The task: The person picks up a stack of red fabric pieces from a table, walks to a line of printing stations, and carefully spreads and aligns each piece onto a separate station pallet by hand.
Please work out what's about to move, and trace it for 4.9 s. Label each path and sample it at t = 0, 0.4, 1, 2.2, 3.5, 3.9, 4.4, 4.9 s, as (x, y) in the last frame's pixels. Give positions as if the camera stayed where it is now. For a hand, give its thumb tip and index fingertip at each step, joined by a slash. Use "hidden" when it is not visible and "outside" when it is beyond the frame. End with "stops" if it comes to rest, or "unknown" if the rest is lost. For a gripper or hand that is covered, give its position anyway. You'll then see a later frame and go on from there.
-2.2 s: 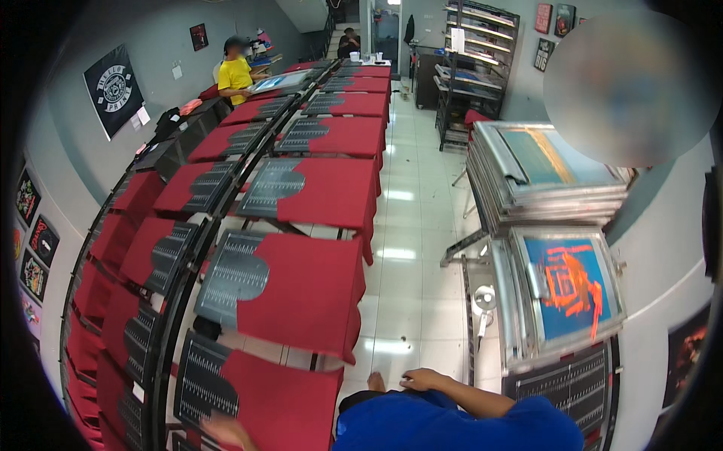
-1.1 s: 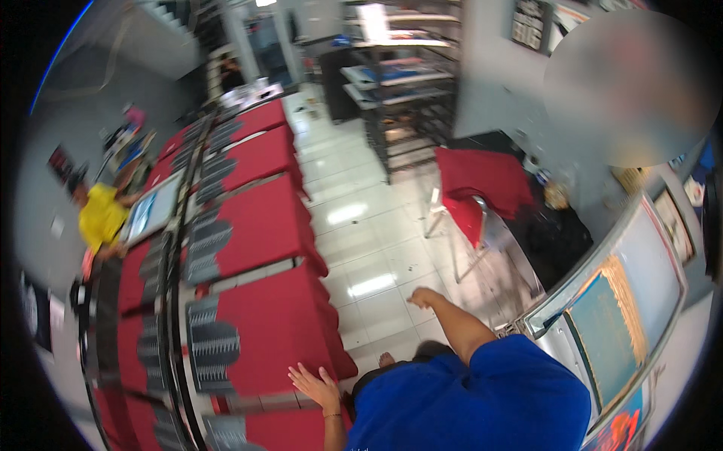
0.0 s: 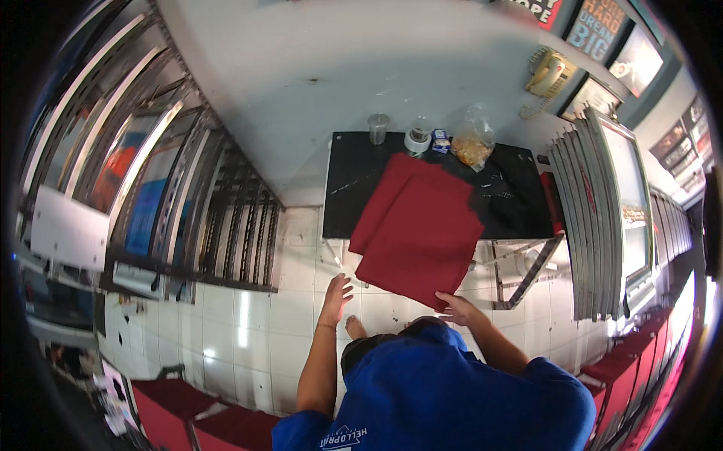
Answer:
folded red fabric bundle: (375, 203) (375, 203) (372, 190) (651, 387) (677, 255) (662, 242) hidden hidden
stack of red fabric pieces: (424, 235) (426, 232) (424, 223) outside (681, 324) (687, 304) (690, 297) (679, 318)
left hand: (341, 276)/(346, 276) (378, 265)/(385, 262) (358, 234)/(354, 233) (647, 385)/(643, 391) (688, 245)/(687, 245) (675, 226)/(673, 229) (674, 242)/(674, 242) (681, 296)/(680, 297)
right hand: (437, 292)/(437, 292) (447, 285)/(433, 279) (452, 239)/(451, 228) (598, 435)/(598, 425) (683, 331)/(681, 328) (690, 313)/(688, 311) (696, 300)/(695, 299) (678, 324)/(675, 328)

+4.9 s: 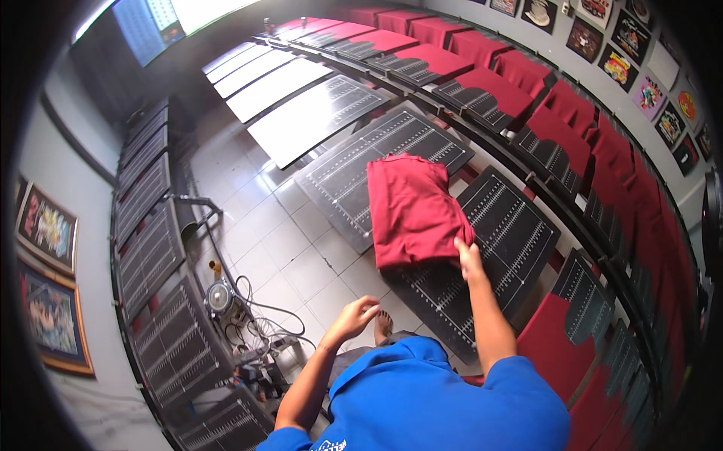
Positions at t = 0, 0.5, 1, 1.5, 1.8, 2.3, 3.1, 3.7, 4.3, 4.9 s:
stack of red fabric pieces: (416, 212) (393, 184) (352, 199) (371, 208) stops
red fabric piece: hidden hidden hidden hidden (468, 194) (522, 315) (468, 277) stops
red fabric piece: hidden hidden hidden hidden hidden hidden hidden hidden (447, 192) (409, 91)
red fabric piece: hidden hidden hidden hidden hidden hidden hidden hidden (275, 157) (278, 134)
left hand: (380, 308)/(380, 302) (322, 252)/(326, 256) (294, 223)/(314, 231) (306, 226)/(308, 230) (309, 214)/(312, 216) (304, 205)/(306, 206) (316, 197)/(314, 194) (320, 192)/(322, 192) (175, 87)/(174, 89) unknown
right hand: (461, 239)/(467, 239) (403, 215)/(417, 204) (309, 247)/(310, 246) (397, 222)/(402, 221) (483, 177)/(484, 179) (566, 230)/(563, 236) (321, 215)/(325, 213) (338, 191)/(335, 191) (551, 109)/(540, 105) outside

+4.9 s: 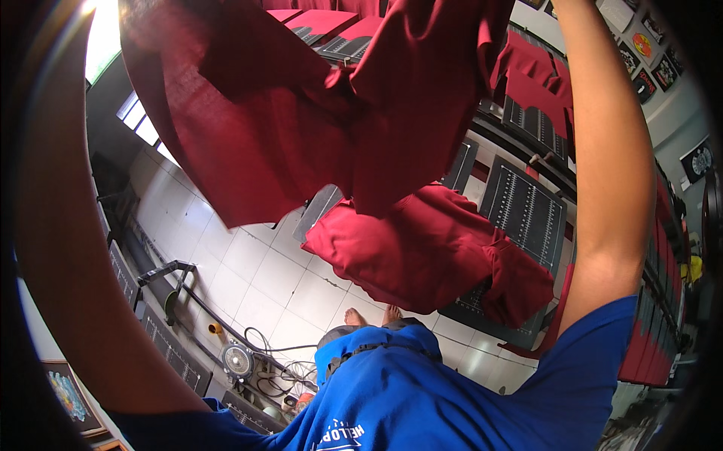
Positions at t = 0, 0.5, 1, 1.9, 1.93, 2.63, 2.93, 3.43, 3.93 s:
stack of red fabric pieces: (401, 250) (401, 250) (401, 250) (404, 244) (404, 244) (392, 244) (377, 252) (362, 258) (145, 330)
red fabric piece: (424, 96) (451, 101) (432, 97) (408, 141) stops
red fabric piece: (246, 174) (248, 146) (278, 114) (273, 157) stops
right hand: outside outside (450, 36)/(447, 24) (409, 235)/(411, 228) (409, 233)/(411, 226) (362, 262)/(358, 257) (349, 265)/(345, 266) (329, 269)/(323, 271) (320, 299)/(320, 279)

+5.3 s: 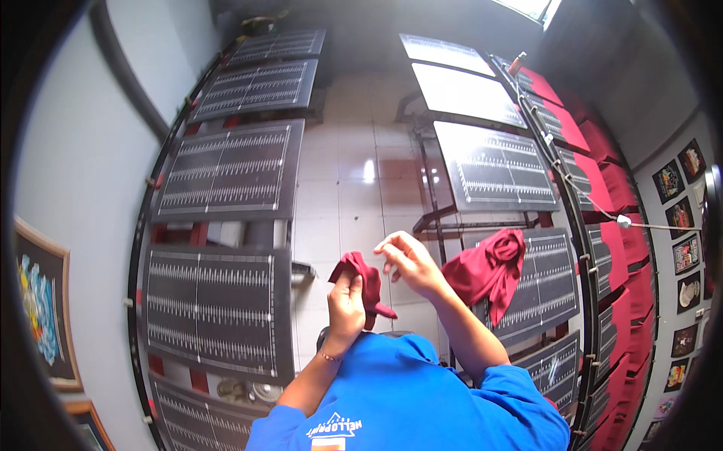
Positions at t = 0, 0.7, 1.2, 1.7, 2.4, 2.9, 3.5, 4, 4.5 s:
stack of red fabric pieces: (359, 282) (356, 100) (374, 63) (350, 48) (321, 44) (353, 25) (384, 26) (338, 43) (342, 10)
red fabric piece: hidden (444, 185) (472, 136) stops
red fabric piece: hidden hidden hidden hidden (392, 80) (471, 130) (420, 8) stops
red fabric piece: hidden hidden hidden hidden hidden hidden hidden (416, 68) (444, 56)
left hand: (357, 276)/(362, 267) (315, 82)/(319, 81) (373, 64)/(373, 64) (356, 48)/(356, 48) (300, 34)/(301, 36) (327, 16)/(329, 16) (378, 21)/(377, 23) (289, 18)/(288, 20) outside
right hand: (384, 250)/(380, 248) (525, 169)/(520, 169) (382, 60)/(381, 58) (358, 47)/(359, 49) (431, 84)/(435, 80) (519, 114)/(525, 115) (382, 20)/(383, 21) (433, 30)/(432, 32) (425, 15)/(426, 14)

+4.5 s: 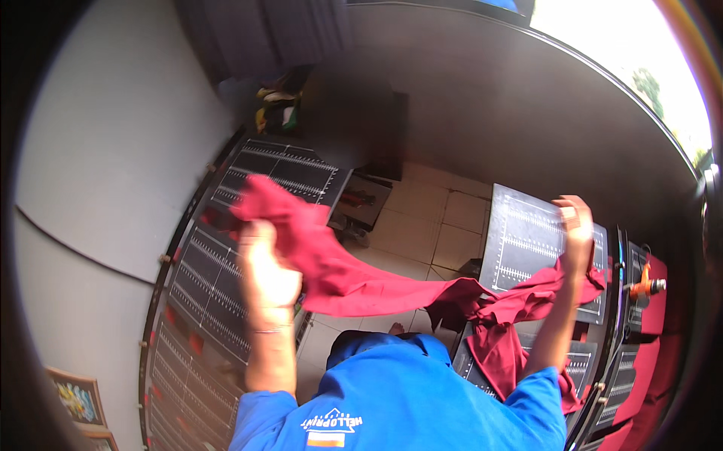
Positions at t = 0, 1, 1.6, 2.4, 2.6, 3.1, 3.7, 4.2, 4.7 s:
red fabric piece: (503, 361) (503, 361) (503, 361) (518, 449) outside hidden hidden hidden hidden
red fabric piece: hidden (283, 150) (296, 194) hidden hidden hidden hidden hidden hidden
red fabric piece: hidden (191, 296) (238, 300) stops
left hand: (253, 215)/(262, 204) (101, 346)/(97, 352) (208, 259)/(202, 250) (506, 359)/(507, 353) (477, 412)/(475, 407) outside unknown
right hand: (562, 210)/(565, 197) outside (295, 251)/(296, 236) (350, 449)/(350, 447) outside outside outside outside outside

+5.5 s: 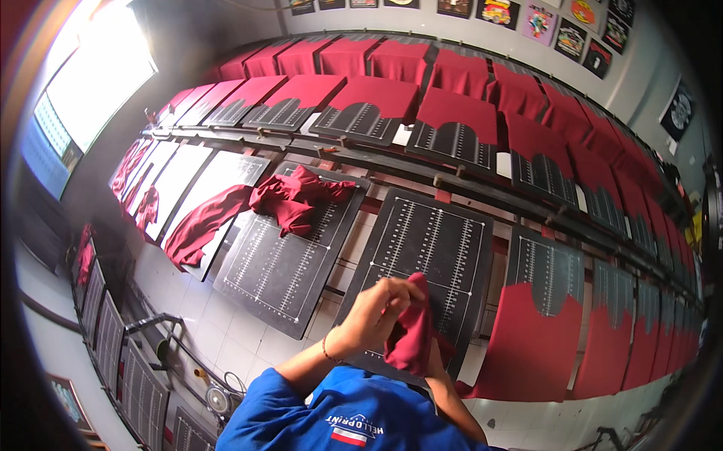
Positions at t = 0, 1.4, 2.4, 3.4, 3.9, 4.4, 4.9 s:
red fabric piece: (412, 327) (440, 305) (415, 304) (442, 256) (477, 203) (415, 292) (402, 310)
left hand: (403, 297)/(404, 300) (425, 394)/(430, 375) (378, 348)/(383, 347) (233, 138)/(233, 125) (127, 157)/(124, 130) (288, 328)/(290, 325) (318, 345)/(319, 339)
right hand: (398, 346)/(401, 334) (467, 360)/(454, 367) (429, 391)/(433, 376) (649, 244)/(653, 228) unknown

